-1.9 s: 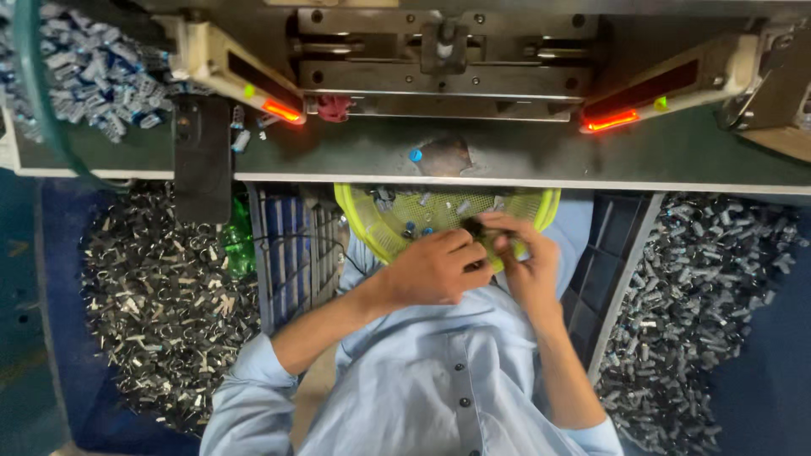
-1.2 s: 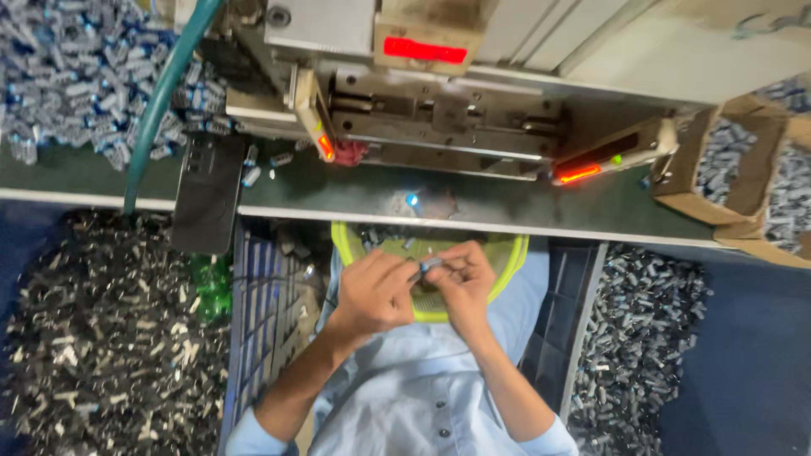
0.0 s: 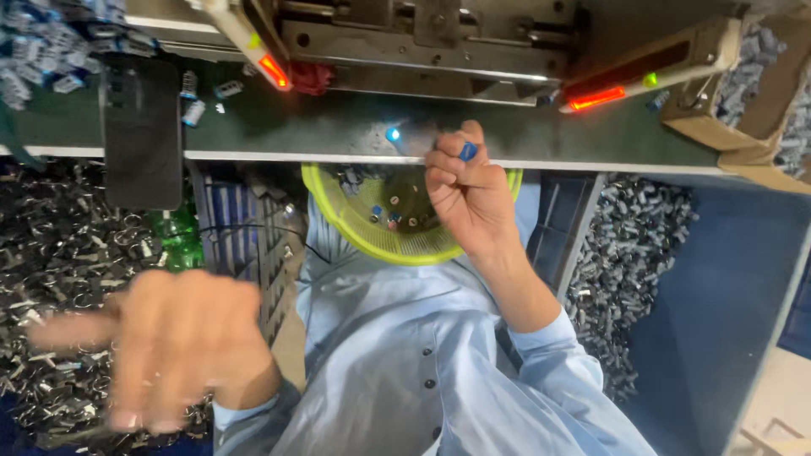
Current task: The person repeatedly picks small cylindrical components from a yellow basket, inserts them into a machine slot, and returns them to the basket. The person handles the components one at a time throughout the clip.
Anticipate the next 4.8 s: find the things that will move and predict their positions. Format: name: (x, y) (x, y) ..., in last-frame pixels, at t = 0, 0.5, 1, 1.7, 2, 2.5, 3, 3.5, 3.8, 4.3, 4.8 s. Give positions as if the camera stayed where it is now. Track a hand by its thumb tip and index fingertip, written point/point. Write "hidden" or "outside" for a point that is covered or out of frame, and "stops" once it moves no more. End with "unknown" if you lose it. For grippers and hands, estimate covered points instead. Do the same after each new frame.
small grey and blue cylindrical component: hidden hidden hidden hidden hidden (424, 214) (425, 228) (465, 163) (438, 13) (439, 20) hidden
left hand: (146, 358)/(190, 345) (398, 222)/(397, 194) (419, 171)/(416, 163) (392, 216)/(374, 173) (410, 220)/(404, 188) (413, 211)/(414, 205) (415, 236)/(412, 219) (385, 224)/(391, 213) (395, 220)/(398, 217) (389, 219)/(379, 204) (376, 227)/(389, 215)

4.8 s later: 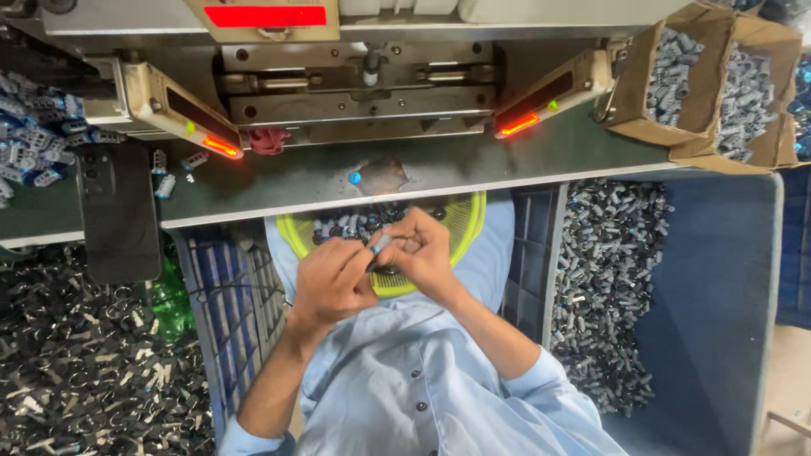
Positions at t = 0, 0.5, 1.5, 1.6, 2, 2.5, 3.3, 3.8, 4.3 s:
small grey and blue cylindrical component: (380, 243) (373, 63) (373, 72) (373, 72) hidden hidden hidden hidden hidden
small grey and blue cylindrical component: hidden hidden hidden (402, 228) (386, 242) (391, 236) (412, 242) (429, 225) hidden
left hand: (356, 266)/(366, 253) (385, 277)/(383, 260) (377, 236)/(380, 227) (374, 237)/(378, 230) (377, 251)/(367, 239) (383, 246)/(377, 238) (380, 257)/(394, 243) (352, 259)/(348, 253) (365, 276)/(374, 278)
right hand: (386, 245)/(398, 230) (402, 100)/(387, 75) (410, 240)/(409, 224) (401, 238)/(400, 217) (390, 245)/(383, 233) (398, 238)/(405, 230) (417, 245)/(431, 234) (424, 234)/(440, 209) (415, 66)/(406, 70)

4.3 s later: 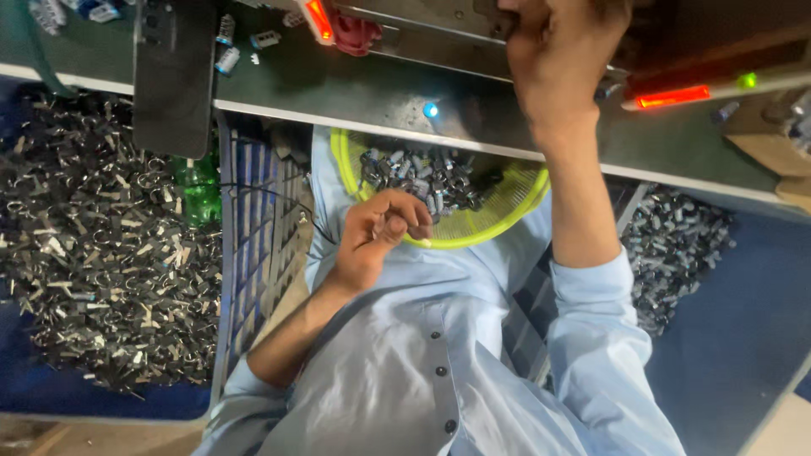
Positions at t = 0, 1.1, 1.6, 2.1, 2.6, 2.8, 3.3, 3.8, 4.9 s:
small grey and blue cylindrical component: hidden (444, 187) (506, 118) hidden hidden hidden hidden hidden hidden
small grey and blue cylindrical component: hidden hidden hidden hidden hidden hidden (423, 190) (476, 173) hidden
left hand: (406, 219)/(413, 223) (423, 202)/(436, 188) (158, 236)/(236, 249) (395, 194)/(392, 183) (406, 192)/(402, 183) (395, 181)/(394, 176) (411, 207)/(411, 191) (402, 208)/(411, 203) (338, 167)/(335, 161)
right hand: outside (446, 191)/(465, 178) (513, 118)/(545, 118) (543, 72)/(554, 60) (447, 198)/(447, 185) (418, 188)/(417, 167) (436, 203)/(434, 193) (476, 168)/(498, 165) (383, 162)/(394, 137)

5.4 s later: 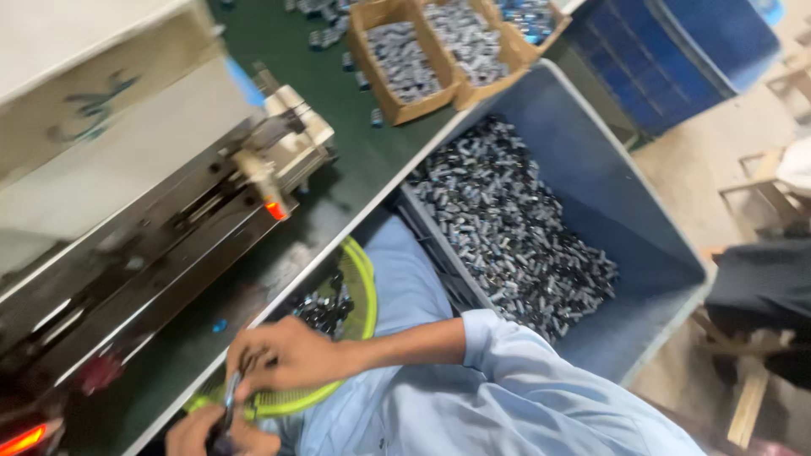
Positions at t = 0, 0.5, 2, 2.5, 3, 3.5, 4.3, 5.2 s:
small grey and blue cylindrical component: (233, 389) (168, 318) hidden hidden hidden hidden hidden hidden
small grey and blue cylindrical component: hidden hidden hidden hidden hidden hidden (301, 317) (315, 270)
left hand: (235, 403)/(211, 401) (265, 386)/(238, 365) unknown
right hand: (247, 395)/(244, 376) (190, 319)/(183, 308) (241, 403)/(231, 394) (233, 387)/(237, 372) (133, 261)/(91, 243) (212, 228)/(174, 237) (311, 303)/(312, 291) (311, 286)/(316, 262)

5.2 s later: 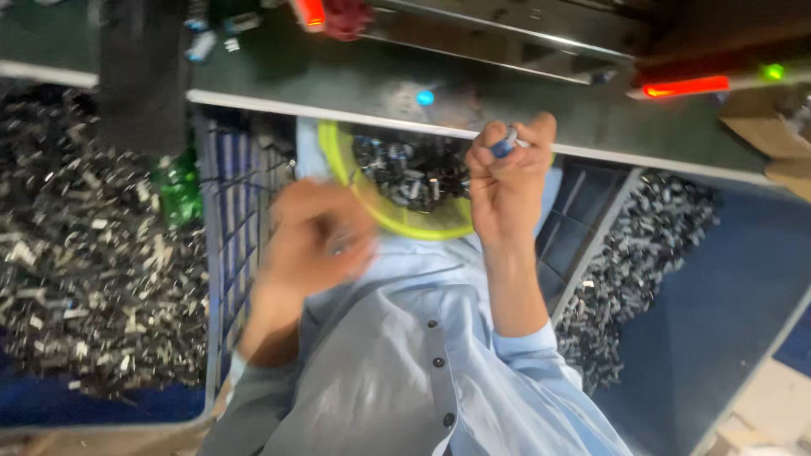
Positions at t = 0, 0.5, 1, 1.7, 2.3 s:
left hand: (364, 244)/(361, 235) (214, 224)/(286, 261) (259, 219)/(325, 245) (422, 201)/(418, 186) (402, 161)/(405, 154)

